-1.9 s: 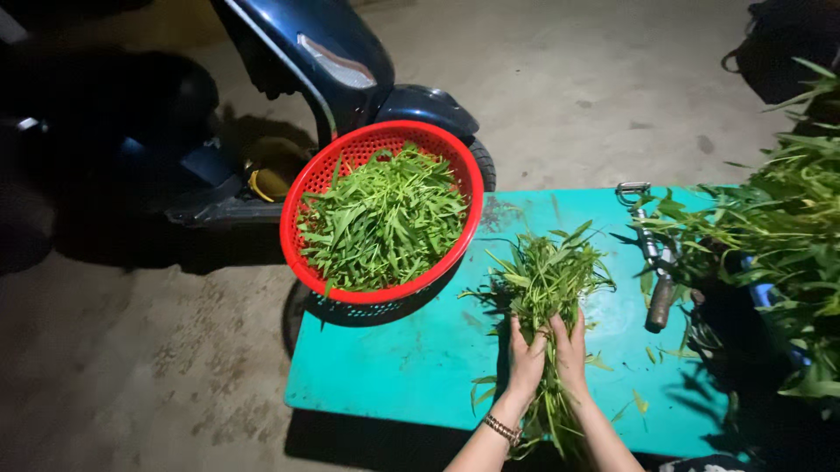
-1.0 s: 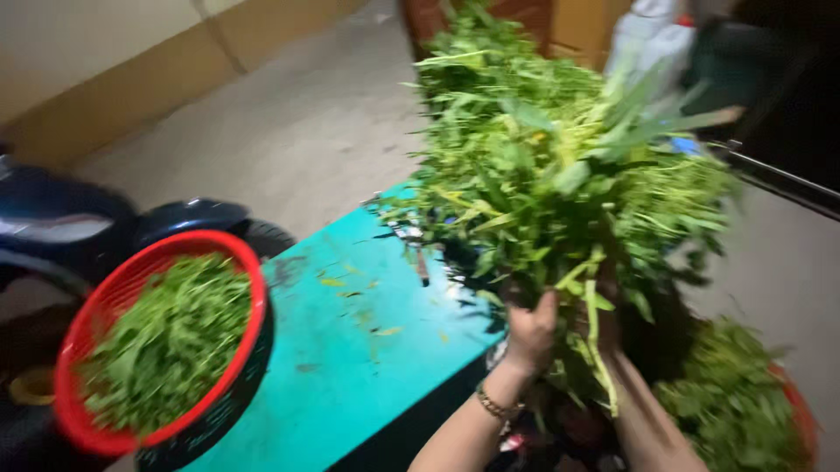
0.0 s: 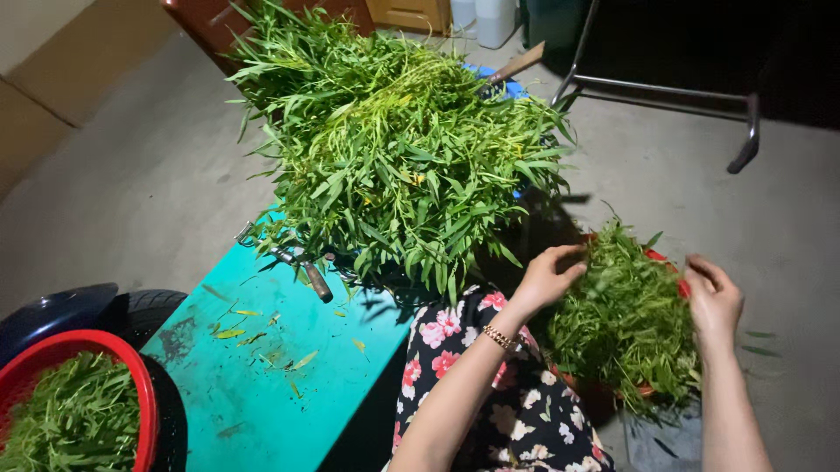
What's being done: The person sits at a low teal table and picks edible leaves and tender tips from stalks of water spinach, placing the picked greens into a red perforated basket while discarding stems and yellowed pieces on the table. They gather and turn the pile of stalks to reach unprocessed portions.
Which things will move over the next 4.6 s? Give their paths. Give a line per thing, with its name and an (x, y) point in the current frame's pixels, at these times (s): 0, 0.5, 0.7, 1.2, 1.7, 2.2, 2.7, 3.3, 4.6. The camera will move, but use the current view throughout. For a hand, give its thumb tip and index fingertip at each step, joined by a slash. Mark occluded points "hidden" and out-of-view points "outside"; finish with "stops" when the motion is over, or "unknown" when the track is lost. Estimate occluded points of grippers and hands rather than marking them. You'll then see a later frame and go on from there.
leafy bunch of water spinach: (295, 59) (295, 59) (295, 59) (295, 59) (295, 59) (295, 59) (324, 83) (318, 77) (276, 380)
left hand: (591, 263)/(586, 241) (576, 298)/(581, 283) (570, 299)/(577, 286) (517, 291)/(521, 275) (393, 242)/(394, 226) (386, 96)/(375, 49) (351, 97)/(343, 58) (342, 101)/(319, 95) (306, 357)/(285, 374)
right hand: (686, 254)/(688, 240) (623, 278)/(629, 272) (623, 260)/(629, 269) (553, 223)/(557, 224) (487, 232)/(488, 228) (433, 205)/(434, 198) (431, 227)/(433, 221) (428, 223)/(433, 217) (417, 222)/(418, 216)

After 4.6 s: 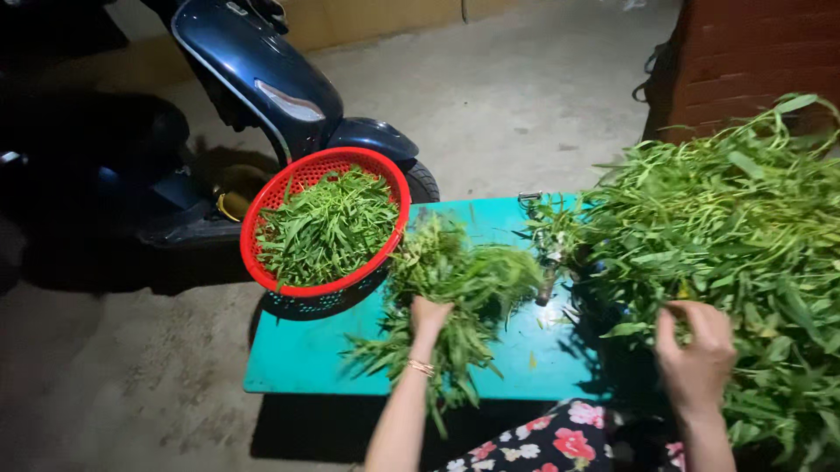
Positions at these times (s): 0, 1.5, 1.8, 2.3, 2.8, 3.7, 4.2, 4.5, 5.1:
leafy bunch of water spinach: (444, 295) (469, 276) (470, 275) (487, 271) stops
left hand: (459, 297)/(436, 290) (508, 344)/(505, 337) (516, 326)/(517, 334) (486, 388)/(484, 381) (464, 360)/(469, 339) (462, 348)/(463, 293) (467, 349)/(467, 295) (462, 349)/(462, 303) (473, 359)/(476, 346)
right hand: (662, 313)/(668, 310) (522, 274)/(494, 243) (522, 258)/(518, 234) (560, 351)/(557, 344) (501, 390)/(492, 381) (500, 345)/(501, 326) (466, 318)/(483, 311) (513, 346)/(517, 341) outside

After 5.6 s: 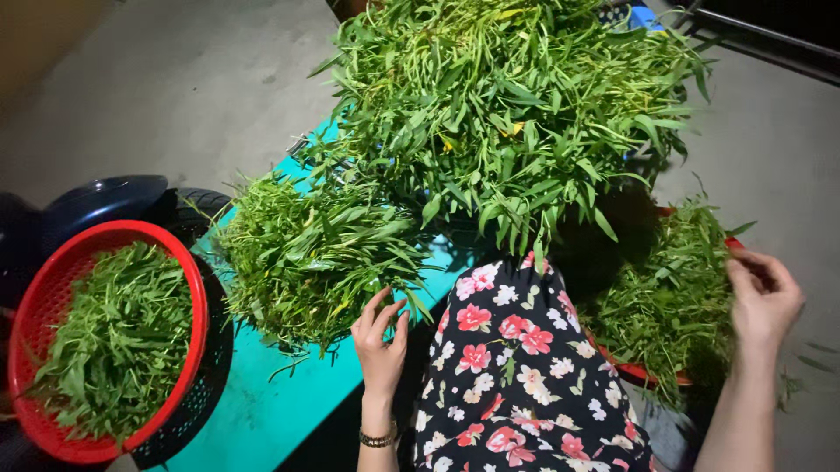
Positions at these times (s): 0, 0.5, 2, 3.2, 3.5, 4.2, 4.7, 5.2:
left hand: (406, 315)/(403, 304) (321, 343)/(314, 337) (324, 370)/(317, 366) (302, 373)/(286, 369) (308, 380)/(290, 373) (332, 339)/(328, 337) (310, 368)/(303, 359) (334, 352)/(332, 350)
right hand: (725, 254)/(734, 249) (488, 265)/(481, 260) (363, 326)/(343, 319) (352, 287)/(348, 285) (370, 283)/(365, 283) (380, 291)/(377, 292) (390, 290)/(387, 292) (396, 316)/(392, 313)

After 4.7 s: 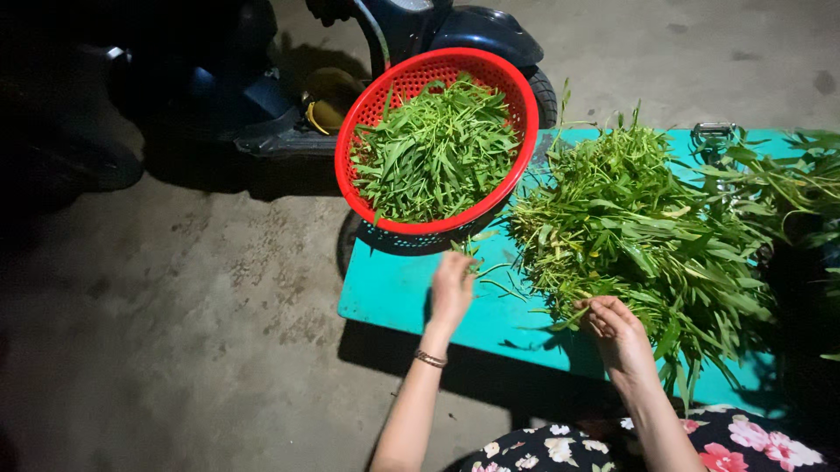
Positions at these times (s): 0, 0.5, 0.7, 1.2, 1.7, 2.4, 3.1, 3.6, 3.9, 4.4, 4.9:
small handful of picked water spinach tips: hidden (605, 362) (606, 364) (609, 367) (613, 370) (653, 384) (651, 370) (650, 360) (649, 354) (634, 375) (613, 370)
left hand: (472, 276)/(475, 265) (505, 289)/(504, 286) (510, 306)/(509, 302) (513, 330)/(514, 327) (448, 295)/(440, 284) (573, 320)/(571, 310) (545, 298)/(540, 292) (549, 307)/(546, 302) (518, 292)/(516, 285) (514, 299)/(512, 290) (513, 303)/(510, 301)
right hand: (596, 300)/(590, 298) (577, 323)/(575, 316) (560, 318)/(558, 309) (552, 338)/(548, 319) (601, 328)/(595, 320) (672, 339)/(665, 336) (595, 310)/(595, 294) (587, 309)/(589, 298) (660, 306)/(657, 298) (633, 322)/(625, 321) (613, 315)/(607, 321)

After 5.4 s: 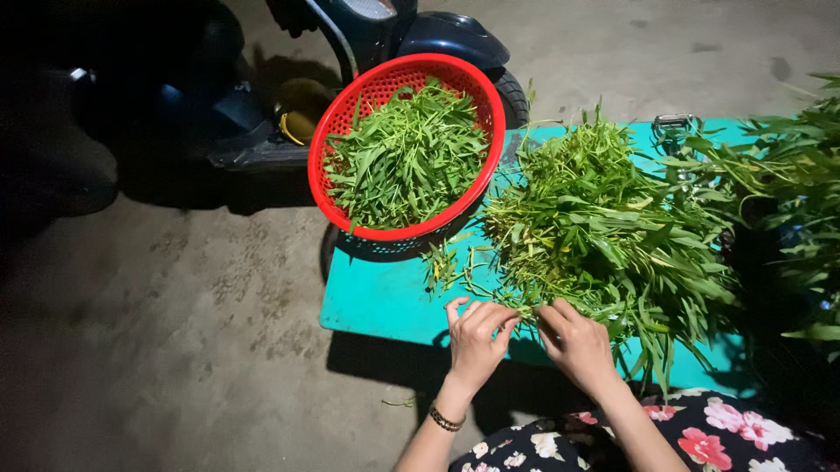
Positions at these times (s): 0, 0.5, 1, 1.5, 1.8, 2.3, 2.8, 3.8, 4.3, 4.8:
small handful of picked water spinach tips: (599, 358) (601, 355) (607, 364) (579, 353) (563, 347) (617, 340) (600, 357) (647, 383) hidden hidden
left hand: (516, 318)/(515, 317) (476, 282)/(481, 270) (506, 280)/(502, 277) (509, 299)/(505, 297) (519, 304)/(515, 303) (457, 291)/(453, 275) (579, 329)/(577, 318) (528, 309)/(525, 305) (535, 301)/(529, 292) (541, 309)/(532, 297)
right hand: (538, 325)/(537, 312) (615, 310)/(606, 311) (606, 313)/(599, 312) (544, 309)/(546, 298) (565, 300)/(558, 300) (639, 289)/(627, 287) (606, 314)/(594, 309) (657, 338)/(648, 338) (565, 319)/(562, 294) (568, 323)/(561, 298)

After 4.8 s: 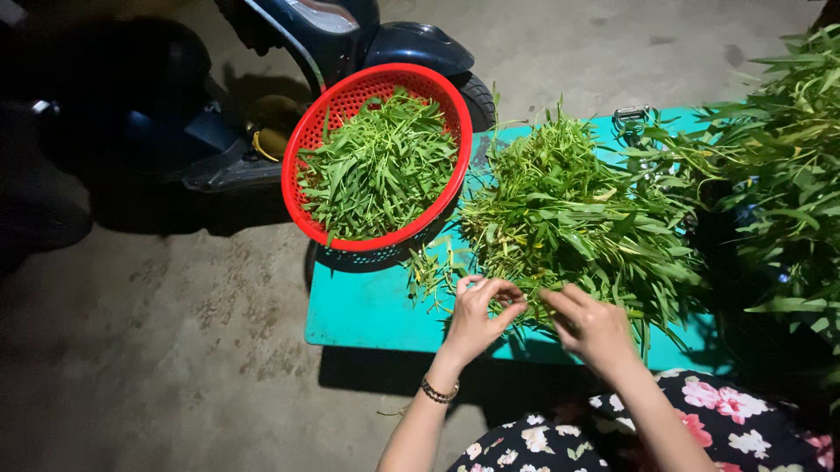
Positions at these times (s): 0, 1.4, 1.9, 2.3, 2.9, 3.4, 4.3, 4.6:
small handful of picked water spinach tips: hidden (593, 346) (604, 366) (559, 351) (576, 360) (581, 370) (605, 379) (590, 375)
left hand: (525, 306)/(516, 295) (458, 283)/(453, 269) (489, 327)/(486, 325) (497, 336)/(493, 334) (460, 314)/(462, 301) (539, 340)/(543, 335) (477, 300)/(472, 297) (477, 307)/(469, 303)
right hand: (554, 318)/(544, 294) (608, 303)/(603, 300) (608, 325)/(607, 326) (541, 347)/(534, 324) (570, 315)/(567, 311) (584, 323)/(574, 322) (610, 334)/(602, 332) (575, 333)/(573, 327)

